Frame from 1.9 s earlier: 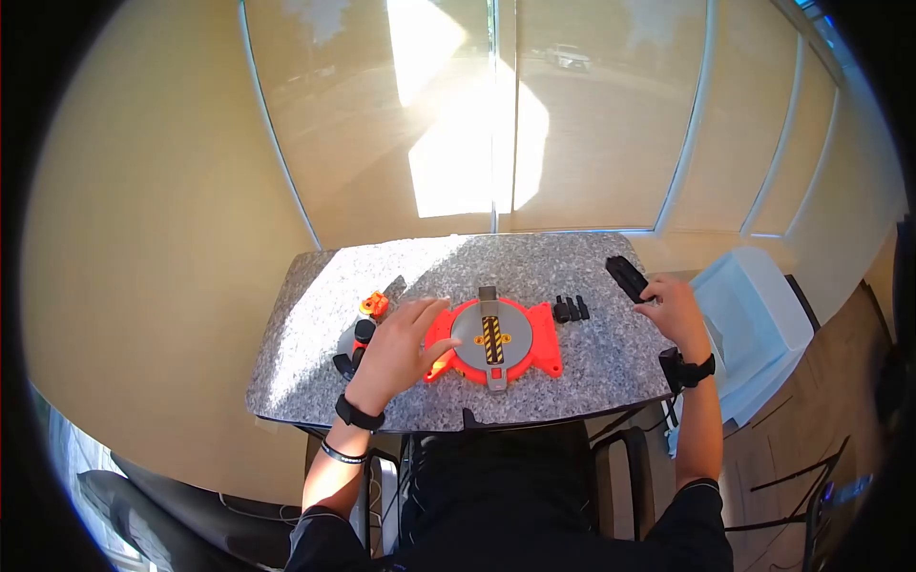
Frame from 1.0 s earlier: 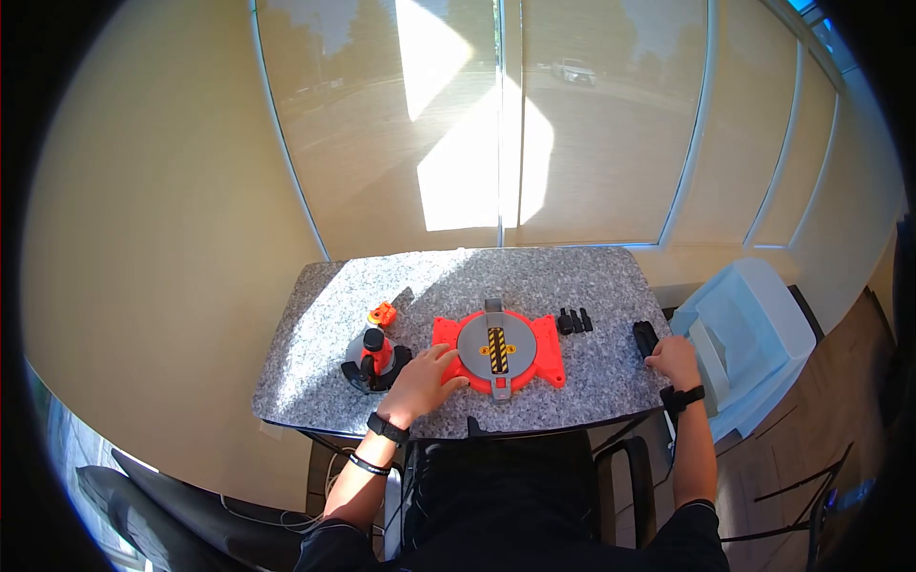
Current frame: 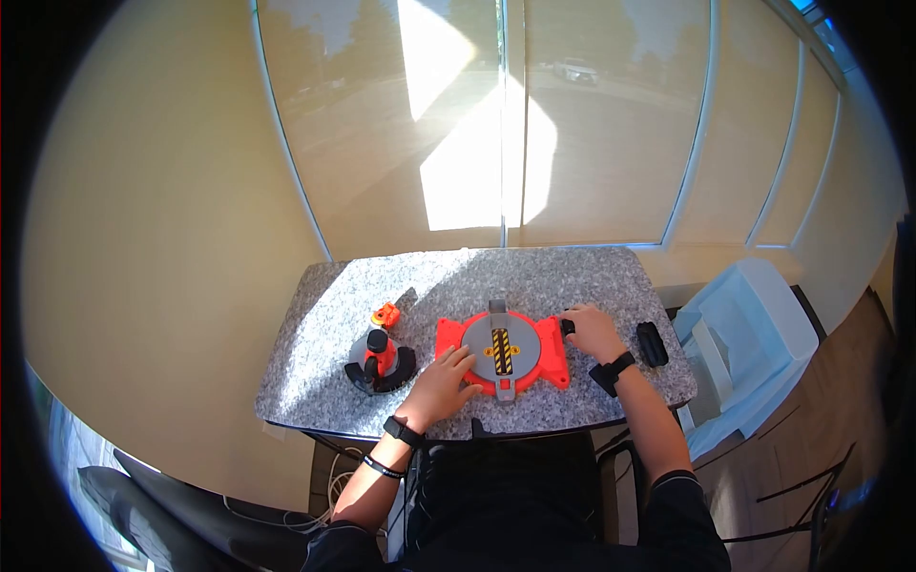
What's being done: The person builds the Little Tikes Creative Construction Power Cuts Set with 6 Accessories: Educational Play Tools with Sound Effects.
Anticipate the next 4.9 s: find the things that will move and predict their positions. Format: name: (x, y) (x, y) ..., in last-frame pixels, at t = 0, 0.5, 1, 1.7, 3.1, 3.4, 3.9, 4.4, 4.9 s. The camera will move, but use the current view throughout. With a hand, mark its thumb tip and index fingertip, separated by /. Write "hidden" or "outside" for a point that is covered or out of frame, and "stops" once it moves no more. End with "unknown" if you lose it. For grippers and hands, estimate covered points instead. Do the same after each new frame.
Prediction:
red and gray toy saw base: (502, 350) (502, 350) (502, 350) (494, 347) (491, 337) stops
black screw-in knob: (567, 326) (567, 328) (571, 328) (559, 351) (540, 382) stops
right hand: (571, 331)/(561, 317) (571, 334)/(563, 320) (570, 338)/(564, 322) (555, 358)/(555, 340) (544, 388)/(542, 372) (539, 387)/(538, 371) stops

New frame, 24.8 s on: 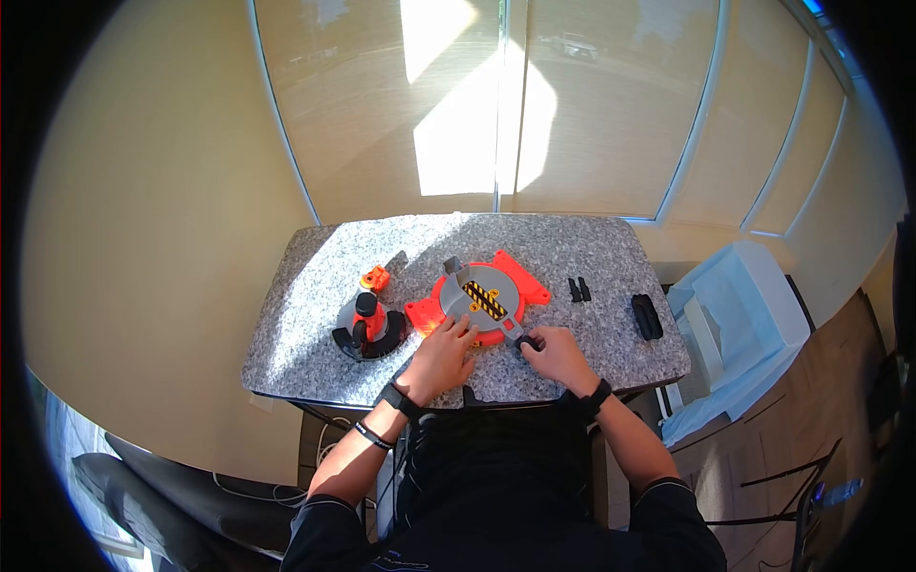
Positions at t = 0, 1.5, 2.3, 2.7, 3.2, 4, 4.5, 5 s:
red and gray toy saw base: (484, 300) (484, 300) (494, 312) stops
black screw-in knob: (528, 343) (501, 379) stops
left hand: (472, 357)/(474, 324) (450, 350)/(435, 338) (439, 338)/(431, 328) (445, 341)/(432, 329) (445, 343)/(432, 326) (466, 358)/(470, 328) stops
right hand: (523, 343)/(530, 336) (536, 296)/(527, 278) (544, 330)/(548, 308) (545, 334)/(550, 314) (544, 326)/(549, 314) (584, 286)/(591, 279) stops

